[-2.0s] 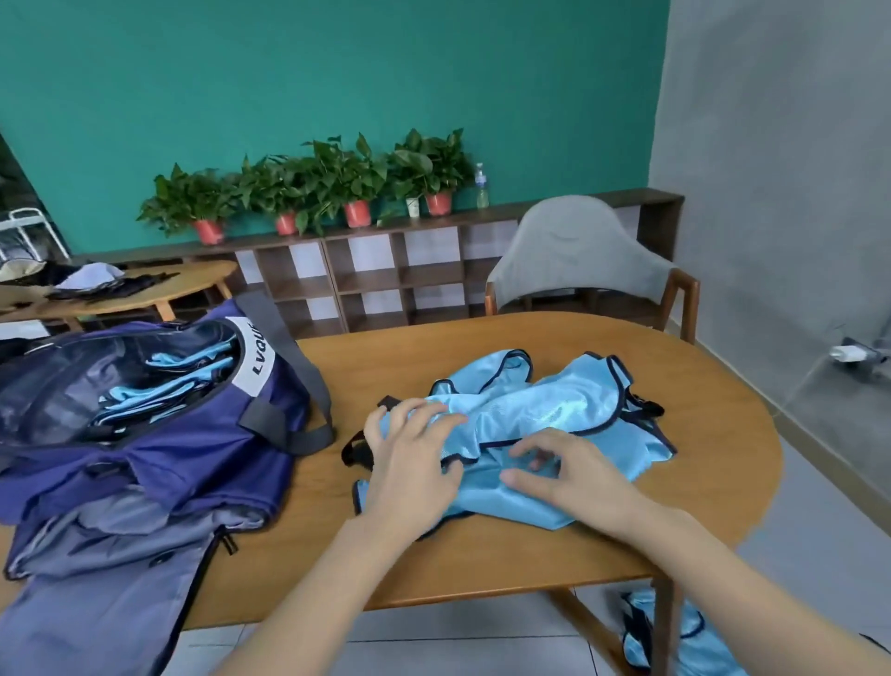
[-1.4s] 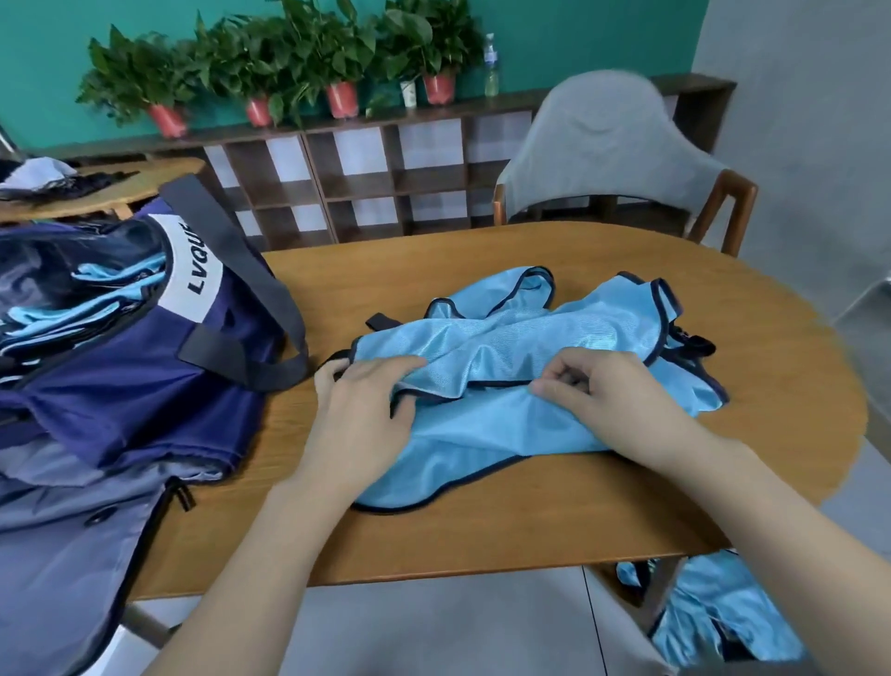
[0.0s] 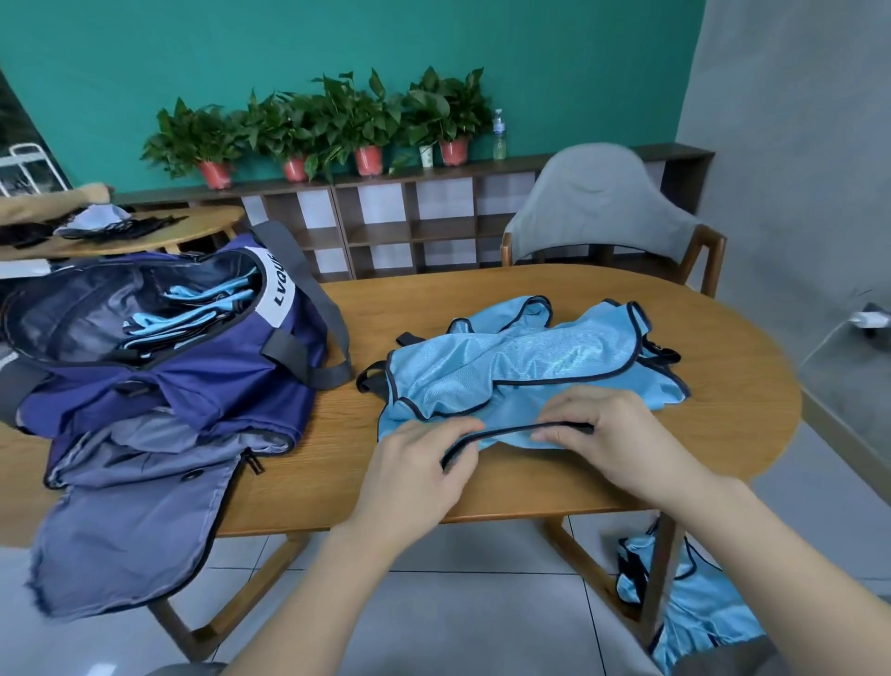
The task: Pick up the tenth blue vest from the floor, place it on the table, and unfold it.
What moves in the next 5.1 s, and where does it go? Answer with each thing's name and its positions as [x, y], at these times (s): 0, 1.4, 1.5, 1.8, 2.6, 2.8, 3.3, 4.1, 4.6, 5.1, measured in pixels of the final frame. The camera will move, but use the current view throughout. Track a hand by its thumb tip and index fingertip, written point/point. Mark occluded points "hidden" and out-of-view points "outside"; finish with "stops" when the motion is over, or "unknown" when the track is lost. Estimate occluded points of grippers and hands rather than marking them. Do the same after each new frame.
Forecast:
light blue vest with black trim: [521, 376] [527, 403] [522, 390] [516, 381] [513, 376] [517, 371] [527, 379] [527, 378] [521, 380] [525, 374]
left hand: [472, 443]/[481, 426] [489, 432]/[464, 387] [485, 417]/[460, 372] [471, 392]/[454, 368] [546, 375]/[545, 352] [572, 365]/[562, 337] [502, 366]/[510, 354] [389, 419]/[402, 418] [408, 455]/[416, 433] [472, 442]/[478, 435]
right hand: [536, 436]/[532, 431] [575, 423]/[587, 377] [569, 407]/[583, 365] [573, 362]/[592, 360] [577, 339]/[576, 325] [593, 340]/[582, 324] [632, 346]/[628, 342] [632, 368]/[638, 366] [621, 406]/[633, 401] [498, 444]/[504, 433]

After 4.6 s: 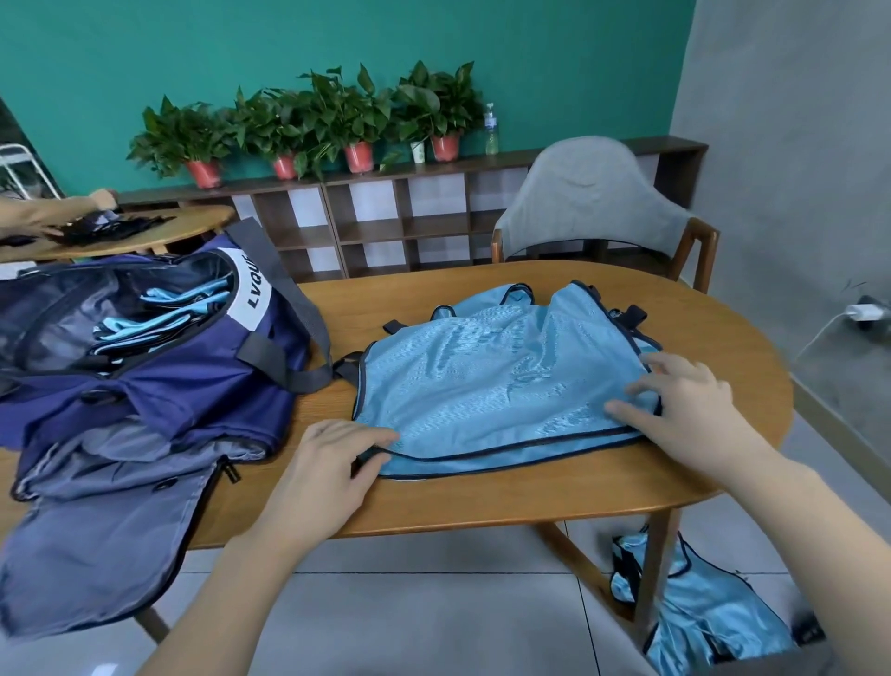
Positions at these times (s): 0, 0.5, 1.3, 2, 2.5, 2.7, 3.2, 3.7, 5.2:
light blue vest with black trim: [504, 382] [508, 376] [505, 379] [507, 386] [523, 426] [529, 428] [557, 322] [515, 84] [497, 296]
left hand: [388, 461]/[397, 438] [453, 447]/[460, 439] [402, 444]/[433, 441] [422, 503]/[431, 467] [405, 531]/[409, 524] [394, 526]/[396, 530] [248, 137]/[259, 131] unknown
right hand: [607, 407]/[620, 402] [480, 448]/[487, 436] [545, 441]/[520, 442] [602, 473]/[588, 440] [648, 515]/[644, 506] [683, 511]/[691, 513] [863, 165]/[838, 150] unknown

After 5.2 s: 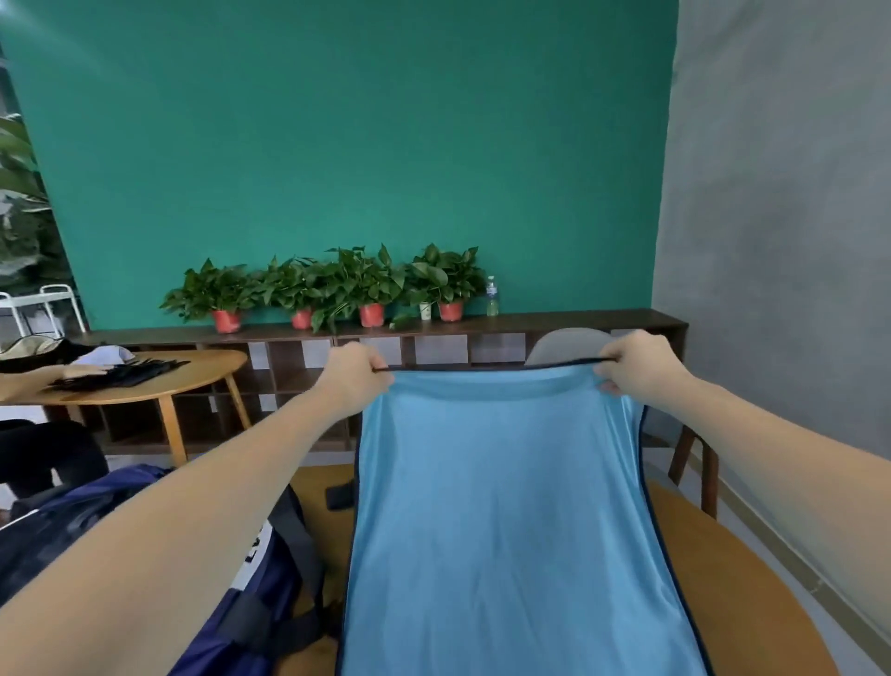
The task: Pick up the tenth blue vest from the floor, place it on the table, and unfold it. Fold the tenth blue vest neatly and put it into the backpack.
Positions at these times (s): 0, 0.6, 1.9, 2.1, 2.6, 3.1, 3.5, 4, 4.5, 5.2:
light blue vest with black trim: [508, 557] [481, 329] [537, 675] outside outside outside outside [522, 675] stops
left hand: [384, 374]/[378, 383] [308, 268]/[304, 271] [388, 547]/[390, 532] [411, 572]/[411, 539] [437, 611]/[431, 587] [418, 541]/[417, 516] [422, 544]/[421, 531] [411, 519]/[412, 535] [409, 519]/[409, 511] [401, 514]/[401, 499]
right hand: [600, 370]/[604, 377] [639, 248]/[638, 244] [627, 537]/[635, 534] [571, 558]/[571, 530] [466, 620]/[468, 582] [429, 554]/[433, 552] [429, 545]/[429, 537] [423, 531]/[421, 537] [424, 528]/[430, 525] [440, 521]/[431, 509]

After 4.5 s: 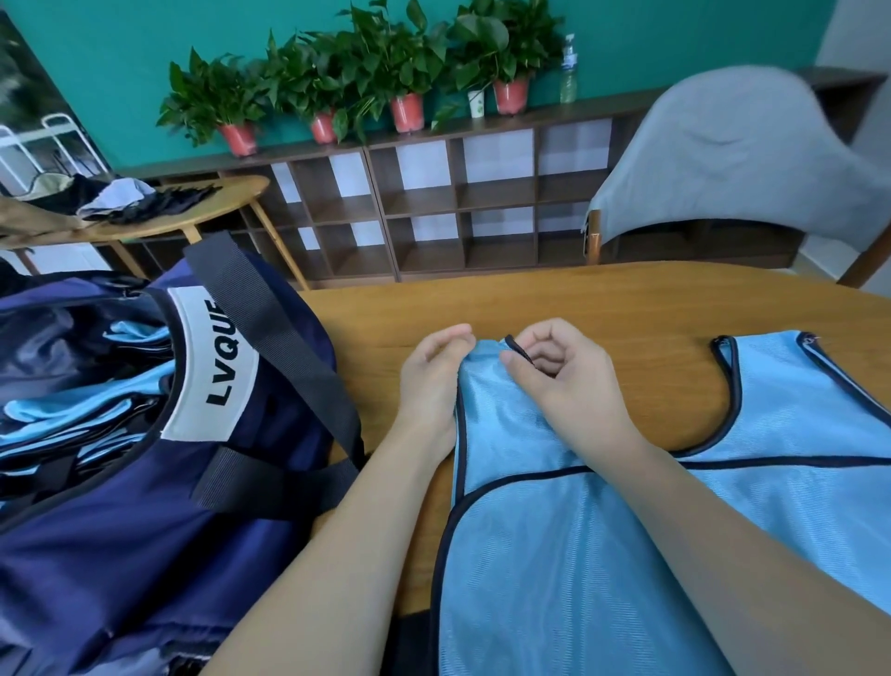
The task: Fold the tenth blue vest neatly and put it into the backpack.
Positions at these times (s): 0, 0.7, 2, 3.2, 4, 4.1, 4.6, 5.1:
light blue vest with black trim: [661, 551] [664, 555] [693, 581] [725, 628] [720, 629] [725, 636] [745, 657] [704, 552]
left hand: [478, 343]/[476, 333] [465, 337]/[464, 317] [540, 438]/[534, 413] [552, 549]/[531, 454] [508, 508]/[505, 487] [500, 516]/[480, 516] [449, 540]/[462, 542] [470, 376]/[464, 387]
right hand: [503, 355]/[514, 351] [528, 345]/[514, 329] [545, 400]/[547, 382] [822, 415]/[846, 362] outside outside outside outside

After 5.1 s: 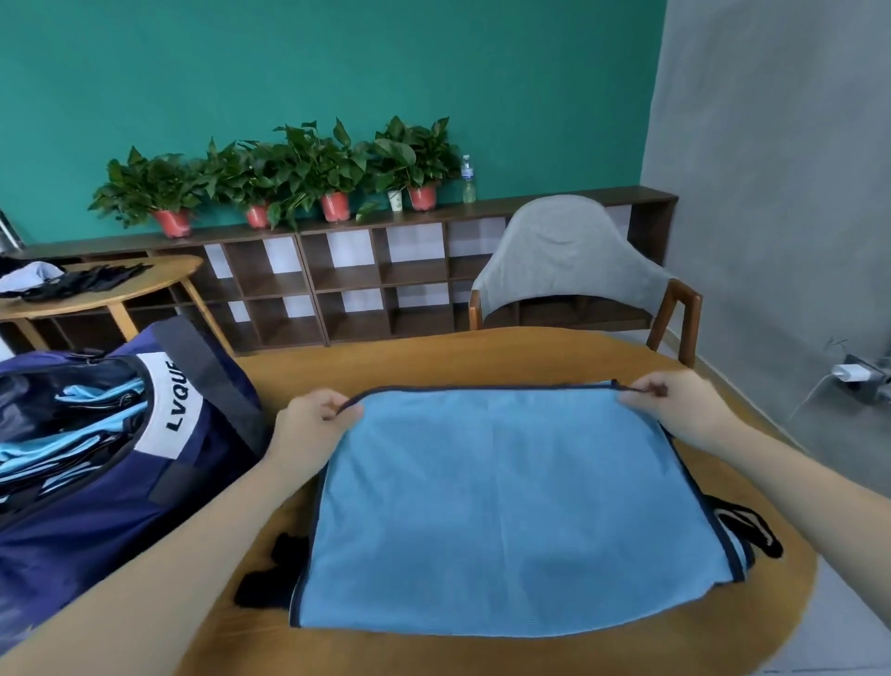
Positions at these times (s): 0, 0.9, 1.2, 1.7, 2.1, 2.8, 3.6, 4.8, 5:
light blue vest with black trim: [508, 509] [511, 495] [503, 488] [513, 504] [489, 503] [491, 486] [504, 586] [512, 552] [530, 585]
left hand: [360, 408]/[355, 415] [391, 419]/[370, 392] [464, 513]/[432, 468] [403, 438]/[400, 405] [488, 460]/[452, 429] [443, 558]/[446, 537] outside [409, 515]/[408, 497] [407, 529]/[412, 524]
right hand: [616, 393]/[622, 402] [582, 390]/[598, 364] [534, 487]/[546, 445] [573, 451]/[637, 490] [549, 497]/[545, 448] [595, 573]/[584, 569] outside [576, 491]/[574, 484] [591, 503]/[588, 499]

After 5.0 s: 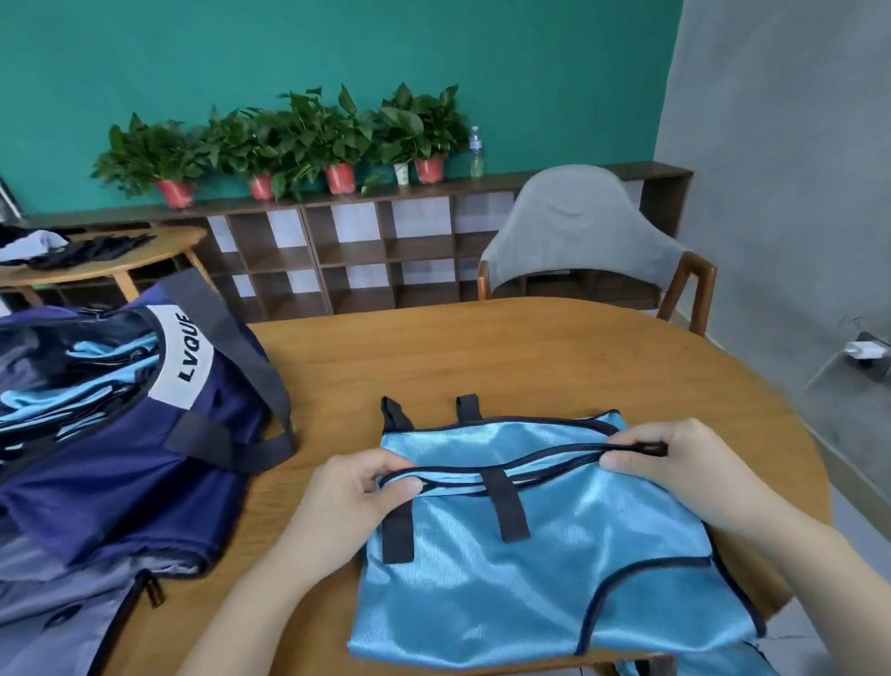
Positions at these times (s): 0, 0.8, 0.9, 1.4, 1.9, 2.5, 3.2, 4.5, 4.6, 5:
light blue vest with black trim: [540, 537] [516, 513] [515, 513] [514, 514] [527, 493] [519, 468] [548, 554] [535, 475] [535, 473] [512, 474]
left hand: [417, 482]/[423, 477] [430, 454]/[395, 411] [424, 441]/[390, 399] [438, 440]/[429, 411] [554, 542]/[512, 475] [494, 540]/[496, 513] outside/[491, 665] [458, 431]/[488, 429] [467, 441]/[491, 443] [448, 457]/[456, 452]
right hand: [602, 460]/[599, 456] [466, 442]/[481, 419] [469, 415]/[478, 391] [477, 456]/[475, 445] [513, 451]/[505, 419] [579, 507]/[570, 496] outside/[634, 651] [544, 416]/[584, 432] [544, 413]/[564, 409] [516, 484]/[524, 472]

